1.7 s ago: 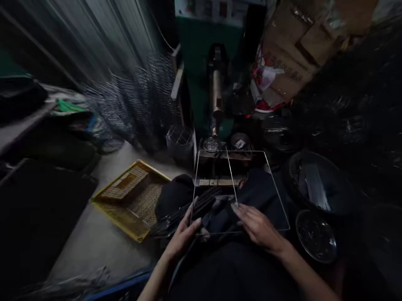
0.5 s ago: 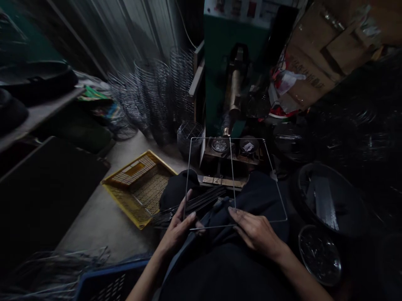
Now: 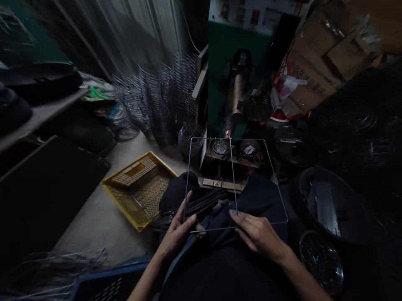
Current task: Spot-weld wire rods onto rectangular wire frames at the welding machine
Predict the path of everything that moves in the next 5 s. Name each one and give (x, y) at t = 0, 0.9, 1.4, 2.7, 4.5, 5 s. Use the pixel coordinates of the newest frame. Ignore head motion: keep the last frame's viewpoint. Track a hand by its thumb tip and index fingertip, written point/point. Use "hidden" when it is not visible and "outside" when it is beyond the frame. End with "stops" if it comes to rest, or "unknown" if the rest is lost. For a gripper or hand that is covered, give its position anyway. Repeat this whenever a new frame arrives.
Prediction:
rectangular wire frame: (234, 182) (234, 178) (228, 132) (227, 117) (250, 161) (247, 165)
straight wire rod: (234, 176) (232, 175) (229, 132) (226, 116) (254, 176) (247, 173)
left hand: (196, 214)/(189, 195) (196, 211)/(191, 193) (203, 152)/(196, 142) (202, 132)/(197, 125) (236, 159)/(232, 159) (234, 164)/(230, 163)
right hand: (240, 229)/(229, 213) (238, 225)/(228, 207) (233, 162)/(234, 149) (259, 128)/(259, 131) (320, 248)/(323, 251) (319, 252)/(319, 250)

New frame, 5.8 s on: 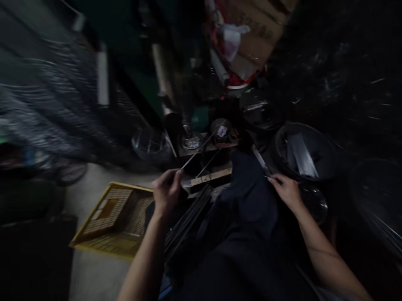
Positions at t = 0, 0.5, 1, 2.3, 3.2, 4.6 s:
rectangular wire frame: (200, 156) (189, 152) (184, 148) (180, 142) (185, 137) hidden
small metal piece: (266, 176) (193, 158) (189, 150) (184, 142) (188, 136) hidden
left hand: (180, 173)/(181, 172) (172, 176)/(175, 177) (169, 174)/(172, 175) (167, 167)/(170, 168) (168, 155)/(171, 158) (115, 251)/(120, 250)
right hand: (271, 178)/(269, 178) (194, 157)/(197, 162) (186, 150)/(191, 155) (184, 143)/(189, 147) (187, 135)/(192, 141) (202, 196)/(206, 195)

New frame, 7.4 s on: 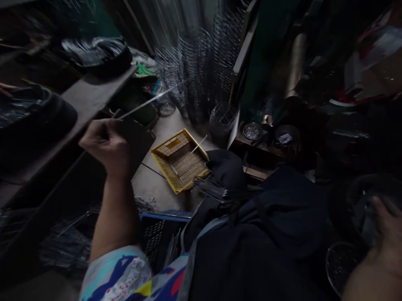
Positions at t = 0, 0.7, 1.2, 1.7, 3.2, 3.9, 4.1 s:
rectangular wire frame: (160, 138) (189, 159) (248, 191) (254, 183) (290, 200) (280, 184) (274, 181)
straight wire rod: hidden hidden hidden hidden (345, 169) (281, 178) (276, 179)
left hand: (110, 123)/(121, 124) (122, 168)/(133, 171) (210, 197)/(205, 184) (221, 202)/(212, 182) (248, 204)/(241, 183) (236, 201)/(228, 177) (233, 203)/(225, 178)
right hand: (371, 194)/(382, 197) (343, 190)/(354, 181) (334, 196)/(341, 186) (311, 196)/(311, 186) (341, 205)/(341, 191) (283, 220)/(282, 200) (276, 224)/(273, 203)

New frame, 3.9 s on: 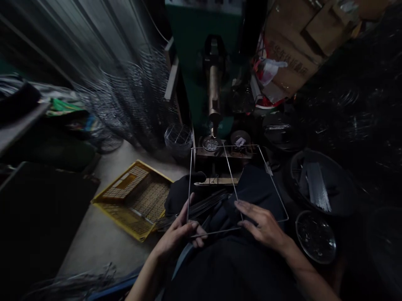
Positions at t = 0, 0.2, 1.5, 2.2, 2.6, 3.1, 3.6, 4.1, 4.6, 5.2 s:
rectangular wire frame: (234, 187) (229, 186) (222, 185) (221, 183) (219, 182) (213, 137) (208, 114) (208, 112) (208, 113) (193, 127)
straight wire rod: (232, 181) (228, 184) (223, 184) (222, 182) (221, 181) (215, 136) (209, 114) (208, 111) (207, 112) (195, 125)
left hand: (198, 222)/(189, 199) (194, 226)/(185, 201) (187, 230)/(177, 204) (186, 228)/(176, 203) (184, 225)/(177, 200) (186, 170)/(182, 152) (182, 141)/(178, 126) (181, 138)/(175, 124) (181, 139)/(177, 126) (171, 161)/(165, 144)
right hand: (244, 220)/(236, 202) (239, 227)/(230, 208) (234, 229)/(223, 213) (233, 228)/(222, 211) (231, 226)/(221, 209) (221, 170)/(216, 157) (222, 141)/(219, 131) (220, 136)/(219, 129) (219, 136)/(219, 129) (218, 207)/(209, 199)

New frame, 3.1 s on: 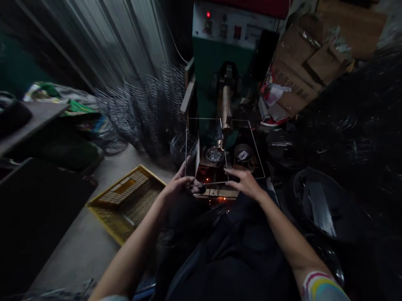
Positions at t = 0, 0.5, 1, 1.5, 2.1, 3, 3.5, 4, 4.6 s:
rectangular wire frame: (222, 150) (218, 128) (218, 126) (217, 127) (204, 139) (202, 176) (207, 147) (209, 133) (213, 142)
straight wire rod: (224, 149) (219, 128) (218, 126) (217, 127) (206, 137) (199, 177) (204, 147) (209, 134) (213, 142)
bundle of metal wires: (202, 222) (202, 222) (202, 222) (202, 222) (202, 222) (199, 218) (200, 177) (192, 163) (178, 222)
left hand: (193, 180)/(190, 162) (192, 151)/(188, 137) (191, 149)/(185, 135) (191, 150)/(188, 137) (180, 170)/(175, 153) (169, 217)/(170, 203) (164, 165)/(166, 156) (167, 146)/(167, 139) (169, 155)/(172, 145)
right hand: (227, 183)/(223, 169) (229, 154)/(227, 145) (228, 149)/(227, 142) (226, 149)/(227, 143) (220, 222)/(211, 212) (223, 215)/(218, 212) (212, 185)/(213, 185) (202, 166)/(203, 165) (193, 222)/(197, 217)

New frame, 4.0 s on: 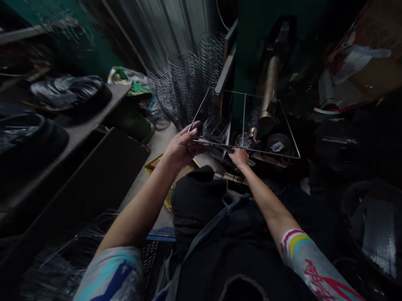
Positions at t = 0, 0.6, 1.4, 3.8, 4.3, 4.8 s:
rectangular wire frame: (244, 120) (247, 130) (252, 160) hidden hidden hidden
straight wire rod: (244, 120) (247, 130) (253, 159) hidden hidden hidden
bundle of metal wires: (221, 148) (203, 200) (216, 207) stops
left hand: (198, 131)/(200, 122) (200, 140)/(204, 129) (212, 187)/(208, 168) unknown
right hand: (230, 153)/(231, 152) (215, 203)/(219, 200) (292, 200)/(302, 187) (351, 277)/(357, 278) (342, 284)/(345, 287) (352, 242)/(344, 237)

